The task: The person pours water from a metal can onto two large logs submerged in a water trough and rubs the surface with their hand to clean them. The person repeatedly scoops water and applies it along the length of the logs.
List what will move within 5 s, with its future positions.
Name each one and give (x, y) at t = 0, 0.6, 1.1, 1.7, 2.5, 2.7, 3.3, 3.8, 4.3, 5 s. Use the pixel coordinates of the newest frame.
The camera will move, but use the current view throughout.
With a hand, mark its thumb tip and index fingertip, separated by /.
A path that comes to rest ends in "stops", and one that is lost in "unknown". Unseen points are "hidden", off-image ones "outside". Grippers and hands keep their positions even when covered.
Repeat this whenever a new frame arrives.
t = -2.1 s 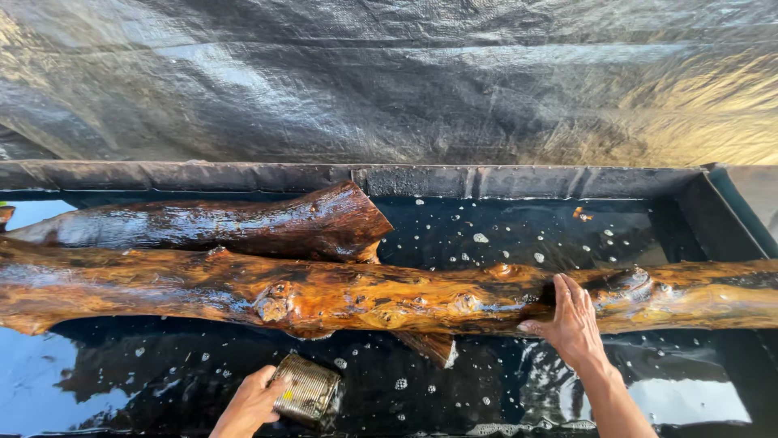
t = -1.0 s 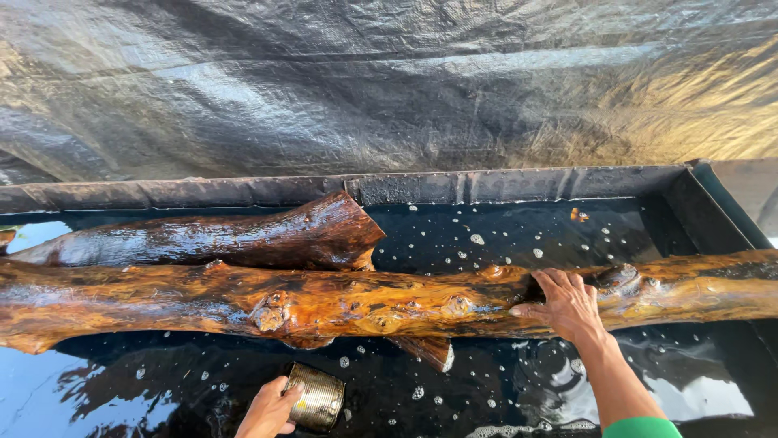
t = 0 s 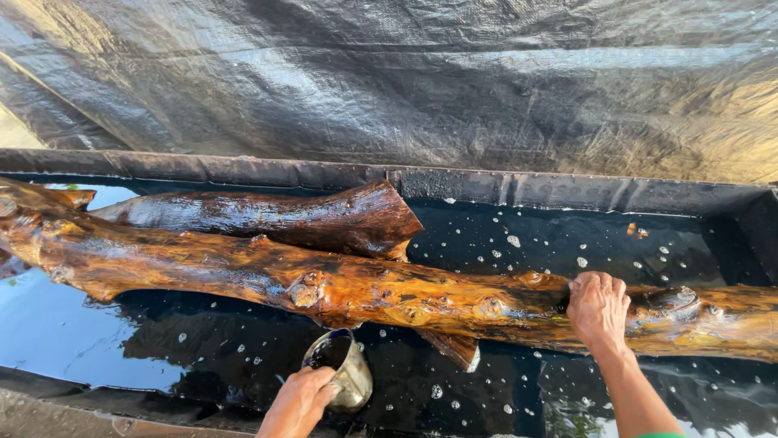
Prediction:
ribbed metal can: (340, 369) (455, 346) (547, 339) (542, 338) (343, 331) (293, 326) (271, 324) (258, 324) (261, 325) (152, 290)
left hand: (333, 393)/(328, 387) (447, 356)/(437, 351) (553, 331)/(540, 328) (555, 318)/(541, 316) (363, 295)/(345, 299) (308, 292)/(296, 296) unknown
right hand: (573, 282)/(579, 278) (559, 327)/(520, 329) (624, 309)/(580, 286) (623, 323)/(573, 292) (473, 317)/(453, 327) (432, 309)/(424, 315) (248, 292)/(267, 281) (263, 315)/(273, 292) (269, 327)/(284, 292) (228, 286)/(241, 218)

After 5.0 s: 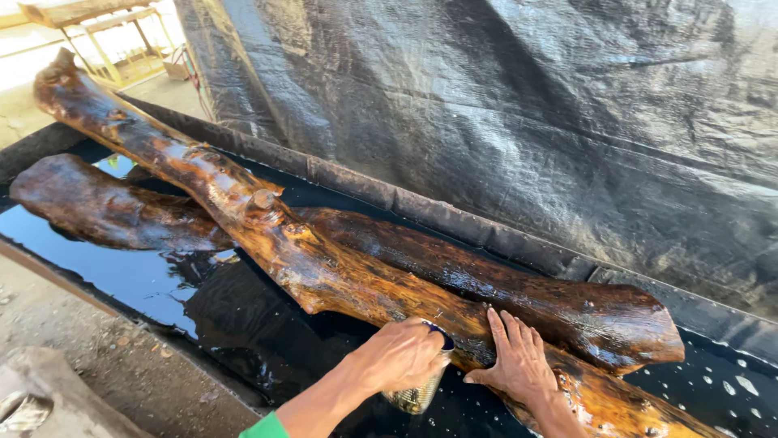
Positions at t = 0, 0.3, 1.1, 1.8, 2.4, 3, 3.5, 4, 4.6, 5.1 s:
ribbed metal can: (421, 375) (446, 379) (380, 356) (407, 410) (384, 403) (376, 411) (389, 415) stops
left hand: (441, 360)/(423, 353) (482, 357)/(452, 352) (405, 316)/(376, 326) (394, 376)/(391, 393) (380, 417)/(371, 420) (371, 433)/(359, 437) (386, 435)/(371, 437) (389, 433)/(374, 436) stops
right hand: (465, 381)/(491, 303) (473, 378)/(496, 314) (466, 386)/(494, 315) (465, 367)/(490, 313) (483, 366)/(491, 354) (466, 396)/(464, 390) (475, 392)/(469, 386) stops

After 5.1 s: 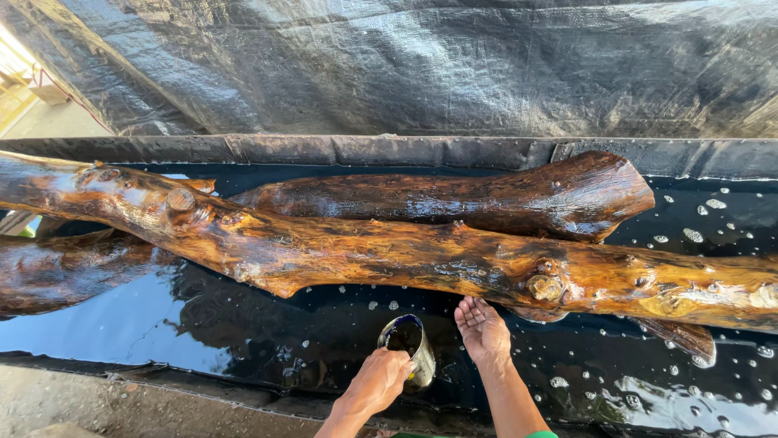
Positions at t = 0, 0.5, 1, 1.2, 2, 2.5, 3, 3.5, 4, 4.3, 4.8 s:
right hand: (483, 296)/(473, 297) (481, 295)/(471, 296) (481, 297)/(471, 297) (483, 301)/(475, 302) (471, 322)/(475, 315) (474, 302)/(472, 304) (490, 295)/(479, 293) stops

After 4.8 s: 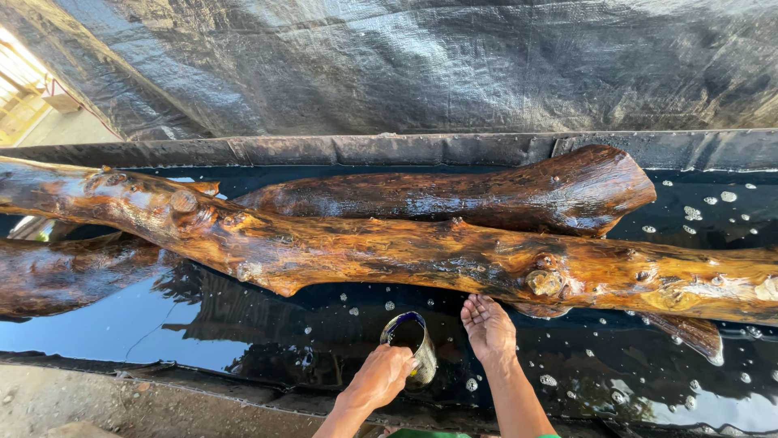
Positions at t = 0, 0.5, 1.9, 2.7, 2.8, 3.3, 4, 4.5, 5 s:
ribbed metal can: (410, 347) (409, 347) (412, 348) (405, 349) (399, 344) (368, 333) (463, 328) (469, 331) (505, 341)
left hand: (415, 362)/(403, 372) (414, 361)/(400, 373) (416, 363)/(403, 371) (395, 337)/(386, 343) (387, 333)/(378, 339) (369, 344)/(360, 349) (450, 329)/(444, 331) (472, 324)/(456, 324) (508, 334)/(494, 331)
right hand: (486, 293)/(479, 294) (486, 294)/(478, 295) (494, 320)/(487, 319) (476, 348)/(481, 346) (467, 339)/(468, 339) (492, 301)/(469, 299) (521, 274)/(509, 255) (537, 278)/(524, 258) (550, 304)/(544, 296)

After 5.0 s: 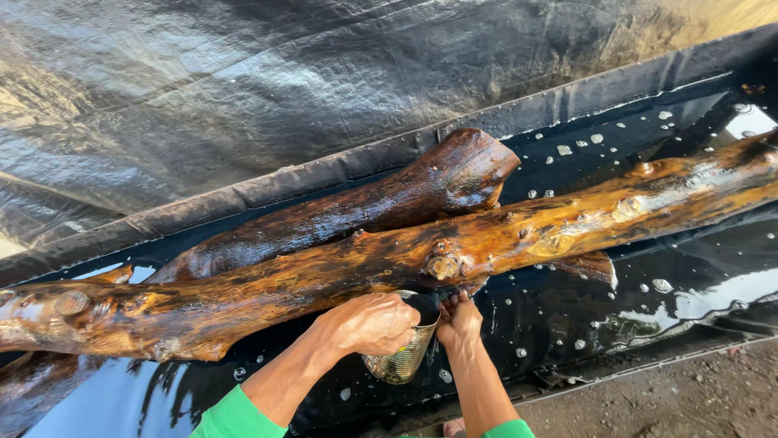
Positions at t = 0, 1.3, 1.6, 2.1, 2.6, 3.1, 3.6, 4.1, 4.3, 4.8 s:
ribbed metal can: (402, 341) (399, 369) stops
left hand: (402, 333)/(391, 334) (397, 377)/(377, 383) (397, 378)/(377, 383) (396, 379)/(375, 384) (395, 378)/(376, 384) (395, 379)/(375, 385) (395, 378)/(381, 383) (396, 380)/(378, 385) stops
right hand: (463, 284)/(456, 279) (465, 280)/(468, 282) (467, 281)/(468, 282) (472, 280)/(466, 283) (467, 281)/(469, 282) (467, 280)/(466, 279) (466, 282)/(466, 281) (466, 280)/(477, 282) stops

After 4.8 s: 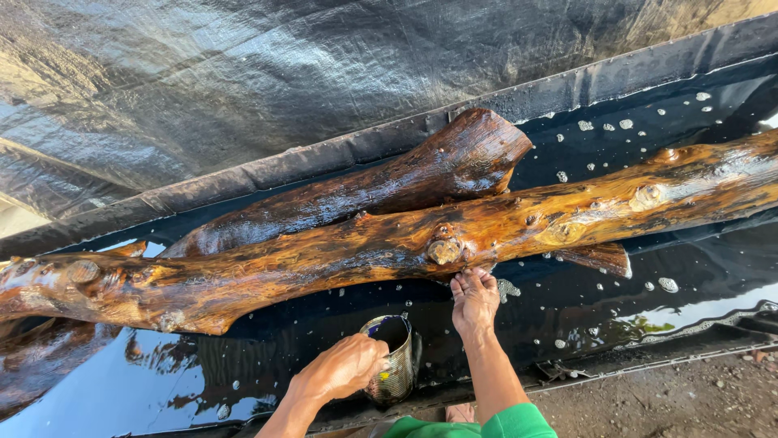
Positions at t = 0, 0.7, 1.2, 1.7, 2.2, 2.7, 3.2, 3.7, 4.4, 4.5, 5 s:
ribbed metal can: (389, 358) (393, 353) (398, 346) (414, 326) (430, 317) (424, 322) (432, 315) (427, 323) (419, 329) (422, 323) (433, 313)
left hand: (388, 365)/(367, 369) (394, 359)/(372, 364) (397, 353)/(376, 356) (415, 326)/(401, 326) (439, 304)/(422, 303) (431, 311)/(412, 311) (439, 299)/(426, 298) (433, 306)/(417, 307) (425, 309)/(413, 310) (431, 301)/(416, 305) (449, 286)/(431, 286)
right hand: (470, 266)/(478, 269) (472, 264)/(476, 267) (471, 263)/(476, 266) (468, 264)/(475, 265) (472, 262)/(474, 263) (470, 262)/(474, 265) (472, 260)/(472, 260) (470, 263)/(474, 265) (461, 275)/(469, 269) (475, 266)/(478, 263) (499, 262)/(495, 246)

